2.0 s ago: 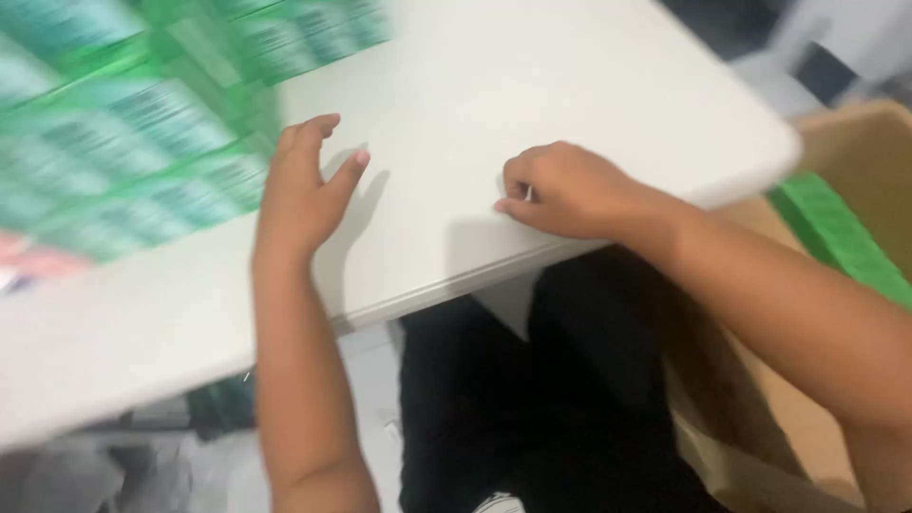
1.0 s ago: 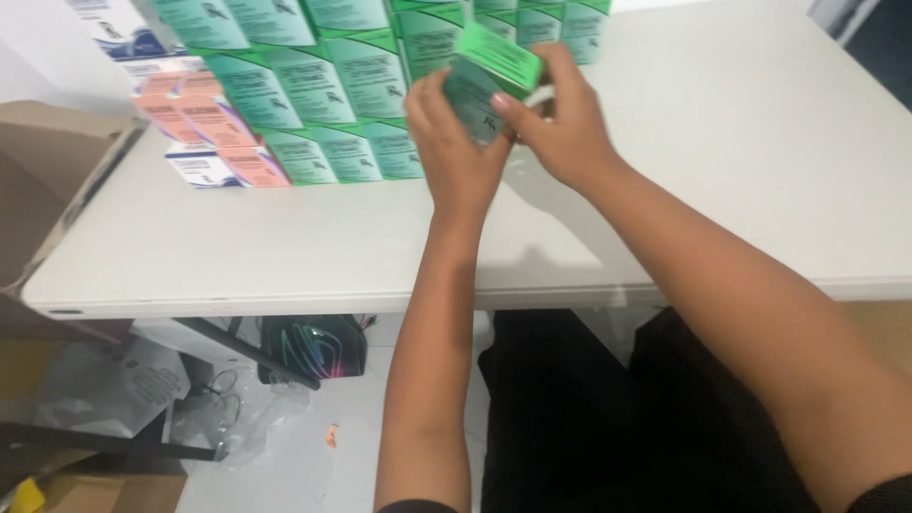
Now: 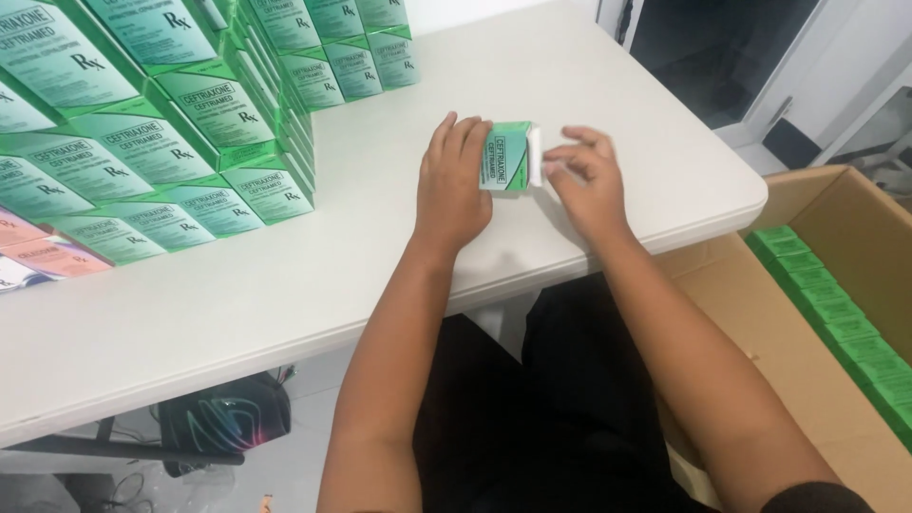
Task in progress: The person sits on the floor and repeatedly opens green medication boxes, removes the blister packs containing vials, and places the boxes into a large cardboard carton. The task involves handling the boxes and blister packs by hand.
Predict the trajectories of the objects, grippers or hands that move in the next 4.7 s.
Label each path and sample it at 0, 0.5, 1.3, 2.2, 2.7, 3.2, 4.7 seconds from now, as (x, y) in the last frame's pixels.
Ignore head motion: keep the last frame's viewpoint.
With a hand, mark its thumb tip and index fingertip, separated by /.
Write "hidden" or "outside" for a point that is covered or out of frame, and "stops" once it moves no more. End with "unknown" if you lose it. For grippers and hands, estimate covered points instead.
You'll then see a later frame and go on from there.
green ceftriaxone box: (499, 157) (504, 163) (503, 173) (475, 139) (434, 140) (462, 155) (415, 182)
clear ampoule with green label: hidden hidden hidden hidden (489, 204) hidden (516, 201)
left hand: (471, 186)/(487, 124) (470, 185)/(499, 131) (478, 201)/(499, 140) (485, 160)/(513, 141) (431, 177)/(428, 110) (453, 187)/(440, 121) (508, 234)/(490, 179)
right hand: (549, 171)/(549, 160) (535, 167)/(532, 161) (534, 181)/(536, 182) (542, 169)/(546, 175) (514, 193)/(504, 166) (487, 229)/(461, 195) (534, 194)/(514, 185)

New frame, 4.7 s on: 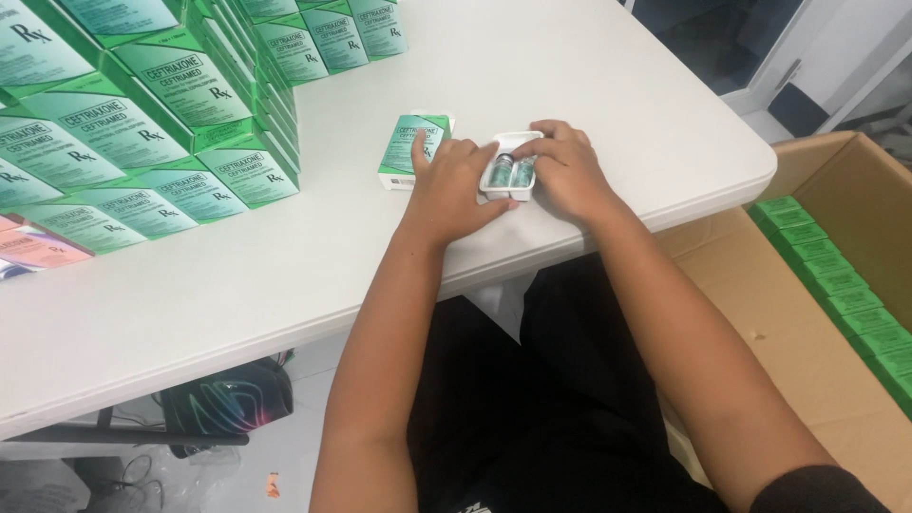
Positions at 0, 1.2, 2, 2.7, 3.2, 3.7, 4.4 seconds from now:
white plastic vial tray: (510, 165) (526, 180) (533, 194) (523, 188) (516, 177) (514, 177) (525, 178)
dark-capped glass vial: (500, 171) (517, 177) (524, 189) (512, 195) (506, 187) (504, 187) (513, 189)
clear ampoule with green label: (523, 172) (539, 192) (547, 205) (535, 194) (535, 172) (534, 173) (536, 187)
left hand: (514, 208)/(495, 148) (531, 220)/(505, 153) (545, 239)/(520, 139) (533, 228)/(506, 173) (526, 218)/(501, 172) (523, 218)/(498, 173) (532, 221)/(512, 165)
right hand: (542, 165)/(520, 155) (519, 161)/(528, 145) (512, 165)/(531, 157) (518, 168)/(527, 166) (542, 140)/(553, 104) (538, 141)/(539, 110) (514, 153)/(530, 134)

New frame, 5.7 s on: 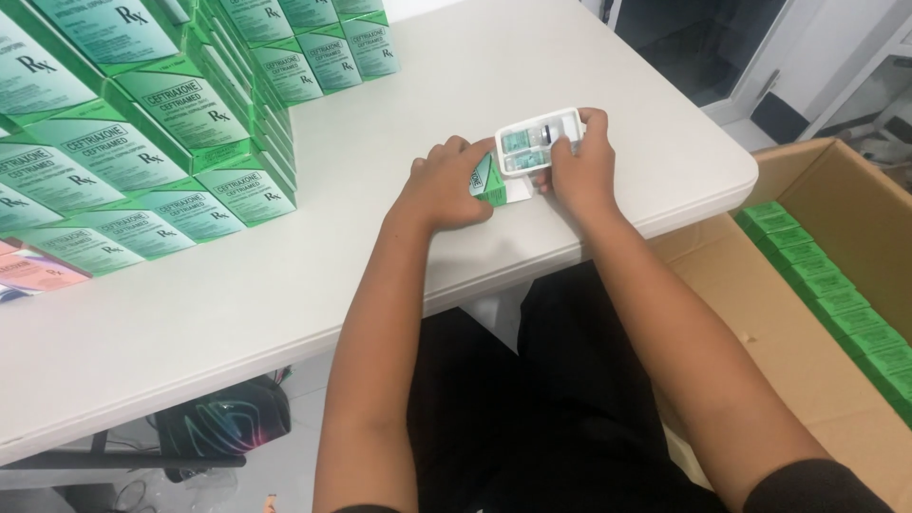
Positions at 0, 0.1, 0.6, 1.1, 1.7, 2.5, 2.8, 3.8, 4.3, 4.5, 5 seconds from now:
green ceftriaxone box: (473, 178) (471, 174) (481, 166) (486, 164) (497, 173) (465, 158) (458, 159) (472, 191) (483, 180) (478, 182) (479, 187)
white plastic vial tray: (540, 141) (536, 145) (523, 152) hidden hidden hidden hidden hidden hidden hidden hidden
left hand: (478, 214)/(493, 144) (477, 210)/(483, 138) (513, 204)/(501, 129) (525, 183)/(508, 132) (542, 205)/(516, 134) (514, 184)/(471, 121) (509, 186)/(470, 122) (491, 196)/(461, 136) (489, 175)/(451, 150) (468, 162)/(445, 151) (450, 179)/(438, 154)
right hand: (562, 141)/(571, 118) (559, 143)/(565, 121) (539, 143)/(536, 136) (548, 134)/(532, 110) (523, 157)/(510, 119) (495, 186)/(491, 130) (489, 200)/(486, 140) (495, 172)/(477, 159) (500, 158)/(488, 157) (493, 175)/(483, 156) (491, 187)/(485, 142)

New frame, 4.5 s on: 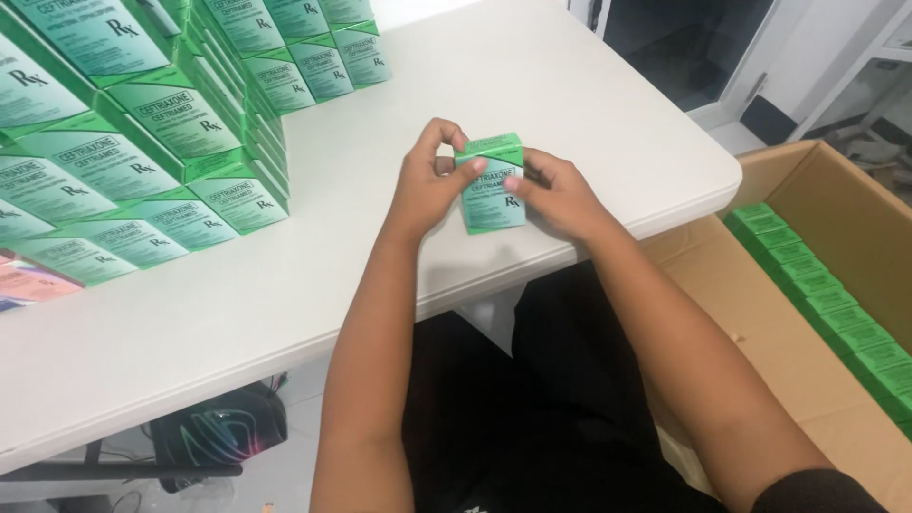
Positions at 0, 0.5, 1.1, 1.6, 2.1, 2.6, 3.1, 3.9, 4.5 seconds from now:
green ceftriaxone box: (492, 182) (491, 188) (498, 173) (501, 157) (482, 157) (479, 162) (531, 187) outside outside
left hand: (482, 163)/(460, 151) (464, 178)/(454, 153) (471, 168)/(476, 141) (522, 206)/(479, 118) (466, 183)/(460, 122) (448, 150)/(444, 123) (530, 205)/(494, 199) outside outside
right hand: (506, 177)/(497, 159) (504, 189)/(499, 144) (508, 184)/(518, 119) (513, 184)/(530, 157) (479, 203)/(506, 119) (489, 213)/(496, 157) (543, 212)/(564, 131) outside outside

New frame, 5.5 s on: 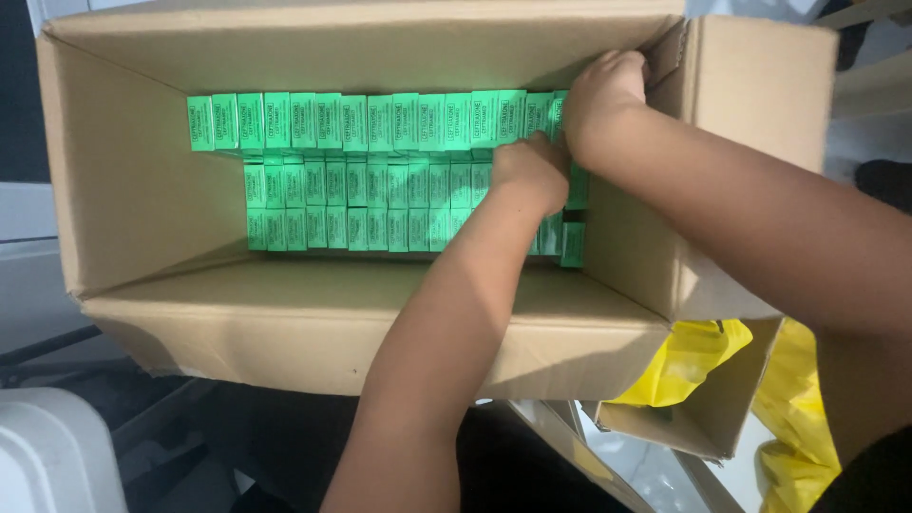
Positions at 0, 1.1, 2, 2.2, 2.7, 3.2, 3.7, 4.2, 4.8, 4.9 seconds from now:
left hand: (547, 181)/(555, 153) outside unknown
right hand: (593, 131)/(601, 91) (242, 423)/(263, 366) outside outside outside outside outside outside outside outside

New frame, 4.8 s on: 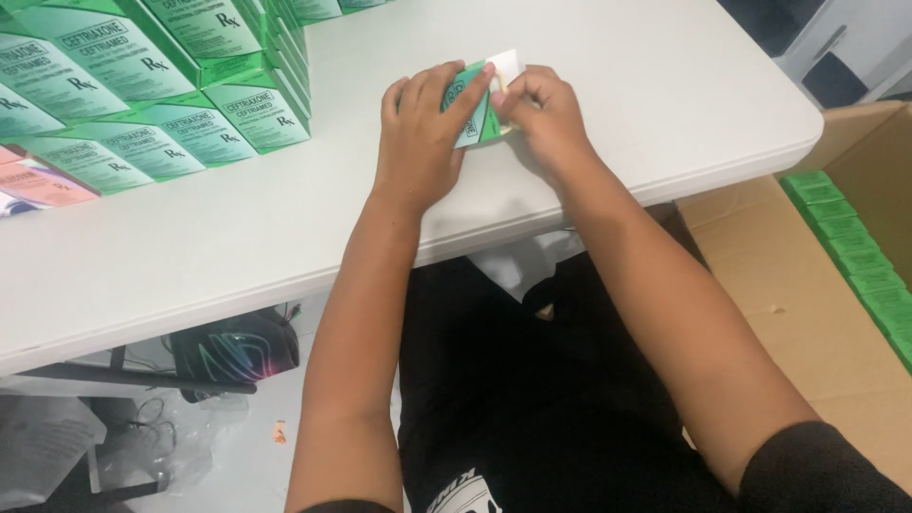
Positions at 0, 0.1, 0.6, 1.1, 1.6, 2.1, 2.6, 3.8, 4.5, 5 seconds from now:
green ceftriaxone box: (467, 105) (454, 102) (432, 84) (424, 74) (438, 72) (464, 88) (402, 98) (402, 124) stops
cream plastic vial tray: (500, 103) (503, 89) (548, 95) (518, 124) (521, 126) (523, 129) (526, 132) (503, 140) (494, 142) (491, 146)
dark-capped glass vial: hidden (485, 82) (529, 101) (510, 124) (511, 127) (513, 130) (514, 133) (494, 144) (470, 126) (472, 138)
left hand: (457, 130)/(491, 71) (446, 128)/(479, 63) (414, 110)/(440, 29) (437, 95)/(452, 57) (468, 96)/(490, 63) (487, 103)/(515, 81) (412, 117)/(432, 49) (512, 178)/(512, 113) (465, 111)/(455, 97) (479, 128)/(467, 111)
right hand: (493, 99)/(503, 111) (516, 77)/(516, 93) (574, 55)/(566, 65) (532, 94)/(549, 63) (481, 116)/(475, 107) (471, 125)/(470, 107) (593, 72)/(591, 75) (529, 123)/(519, 116) (519, 130)/(512, 120) (514, 134)/(508, 126)

